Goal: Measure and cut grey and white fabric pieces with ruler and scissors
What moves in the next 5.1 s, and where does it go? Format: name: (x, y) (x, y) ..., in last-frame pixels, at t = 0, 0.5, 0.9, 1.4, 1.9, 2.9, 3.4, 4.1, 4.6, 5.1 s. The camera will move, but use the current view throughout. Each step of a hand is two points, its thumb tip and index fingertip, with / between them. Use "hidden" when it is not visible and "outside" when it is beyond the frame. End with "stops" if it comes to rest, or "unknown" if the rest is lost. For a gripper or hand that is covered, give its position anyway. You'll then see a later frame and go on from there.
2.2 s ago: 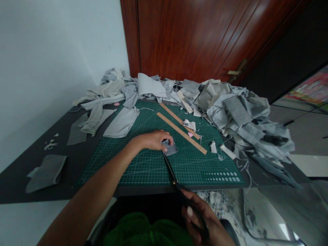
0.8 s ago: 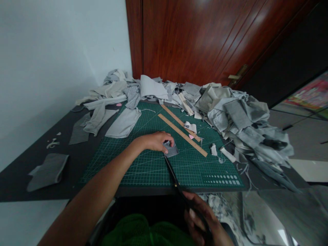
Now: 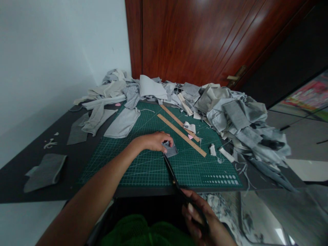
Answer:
black tailor's scissors: (178, 189) (178, 187) (178, 187) (178, 188) (180, 189) (191, 189) stops
left hand: (164, 152)/(169, 149) (164, 152)/(170, 149) (164, 152)/(170, 149) (164, 152)/(170, 149) (165, 151)/(170, 149) (177, 153)/(172, 150) stops
right hand: (189, 203)/(182, 192) (190, 202)/(181, 192) (190, 203)/(182, 192) (188, 205)/(181, 193) (194, 205)/(185, 195) (196, 209)/(194, 195) (196, 209)/(193, 193) stops

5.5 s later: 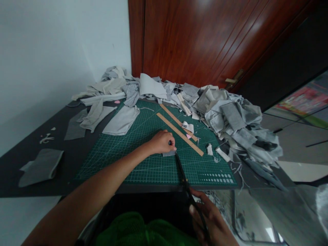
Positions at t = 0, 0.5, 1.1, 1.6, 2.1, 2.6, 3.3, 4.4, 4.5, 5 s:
right hand: (193, 203)/(189, 191) (193, 201)/(190, 190) (193, 205)/(191, 192) (195, 204)/(193, 193) (192, 200)/(190, 189) (191, 201)/(189, 189) (190, 201)/(190, 189) (190, 197)/(189, 186) stops

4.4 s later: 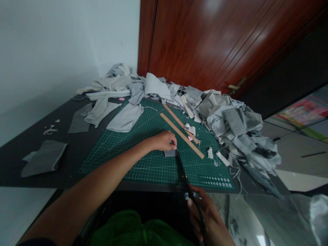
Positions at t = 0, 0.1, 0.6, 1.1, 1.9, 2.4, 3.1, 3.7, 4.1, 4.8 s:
black tailor's scissors: (186, 182) (186, 182) (186, 182) (186, 180) (186, 179) (211, 157) (213, 149) (215, 152) stops
left hand: (174, 148)/(174, 150) (174, 148)/(175, 150) (174, 148)/(174, 150) (174, 148)/(174, 149) (174, 148)/(175, 148) (172, 143)/(175, 143) (175, 145)/(175, 148) (177, 149)/(173, 156) (170, 157)/(171, 155) (163, 153)/(170, 148)
right hand: (191, 198)/(189, 188) (191, 198)/(188, 188) (191, 197)/(188, 188) (189, 195)/(187, 185) (190, 194)/(188, 185) (211, 171)/(211, 164) (214, 160)/(207, 156) (178, 166)/(171, 161) (180, 167)/(176, 168) (167, 162)/(163, 158)

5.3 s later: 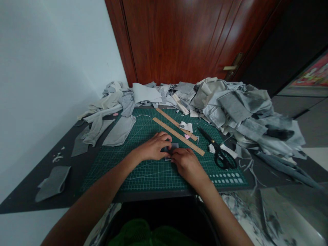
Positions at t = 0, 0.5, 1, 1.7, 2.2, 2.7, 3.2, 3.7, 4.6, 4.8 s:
small folded grey fabric piece: (172, 150) (171, 151) (171, 151) (179, 150) (178, 151) (177, 151) (175, 147) (174, 149) stops
left hand: (168, 156)/(170, 151) (163, 161)/(170, 153) (164, 161)/(171, 155) (179, 144)/(177, 151) (180, 143)/(178, 149) (178, 142)/(173, 147) (174, 137)/(167, 144) (173, 140)/(167, 146) (171, 146)/(172, 141) (170, 148)/(172, 148)
right hand: (173, 160)/(170, 161) (175, 160)/(170, 160) (179, 157)/(172, 157) (184, 144)/(182, 150) (185, 143)/(182, 150) (179, 146)/(178, 148) (177, 147)/(178, 150) (178, 150)/(177, 153) (166, 171)/(168, 160) (170, 163)/(168, 155)

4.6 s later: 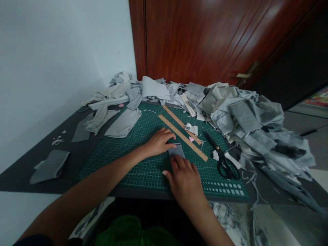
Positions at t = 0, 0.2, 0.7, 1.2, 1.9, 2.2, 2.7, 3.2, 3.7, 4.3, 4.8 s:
small folded grey fabric piece: (176, 152) (176, 150) (176, 151) (176, 150) (179, 147) (178, 147) (181, 148) (181, 156) (184, 154) (180, 147) (172, 161)
left hand: (175, 147)/(176, 141) (173, 148)/(176, 148) (171, 150)/(174, 149) (172, 145)/(168, 144) (175, 147)/(178, 153) (171, 144)/(175, 148) (179, 147)/(183, 148) (178, 152)/(186, 153) (181, 155)/(186, 154) (176, 160)/(185, 154) (171, 186)/(183, 170)
right hand: (167, 171)/(170, 160) (172, 163)/(171, 155) (174, 160)/(174, 159) (174, 164)/(172, 156) (166, 167)/(170, 155) (167, 163)/(171, 154) (163, 176)/(172, 152) (194, 165)/(188, 164) (191, 170)/(183, 161) (193, 172)/(184, 159) (217, 171)/(208, 167)

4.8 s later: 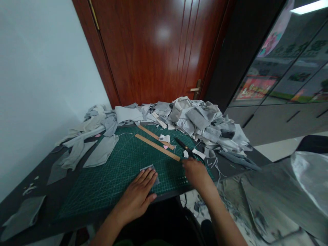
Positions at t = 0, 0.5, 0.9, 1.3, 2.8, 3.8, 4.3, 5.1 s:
black tailor's scissors: (190, 152) (194, 164) (194, 164) (197, 165) (182, 221) (172, 212) stops
left hand: (153, 195)/(160, 177) (155, 199)/(161, 180) (158, 181)/(160, 182) (157, 182)/(159, 179) stops
right hand: (186, 168)/(181, 167) (195, 187)/(192, 182) (193, 189)/(193, 184) (203, 176)/(200, 176) outside/(184, 240) (178, 236)/(172, 221) (175, 233)/(171, 220) (174, 235)/(173, 221)

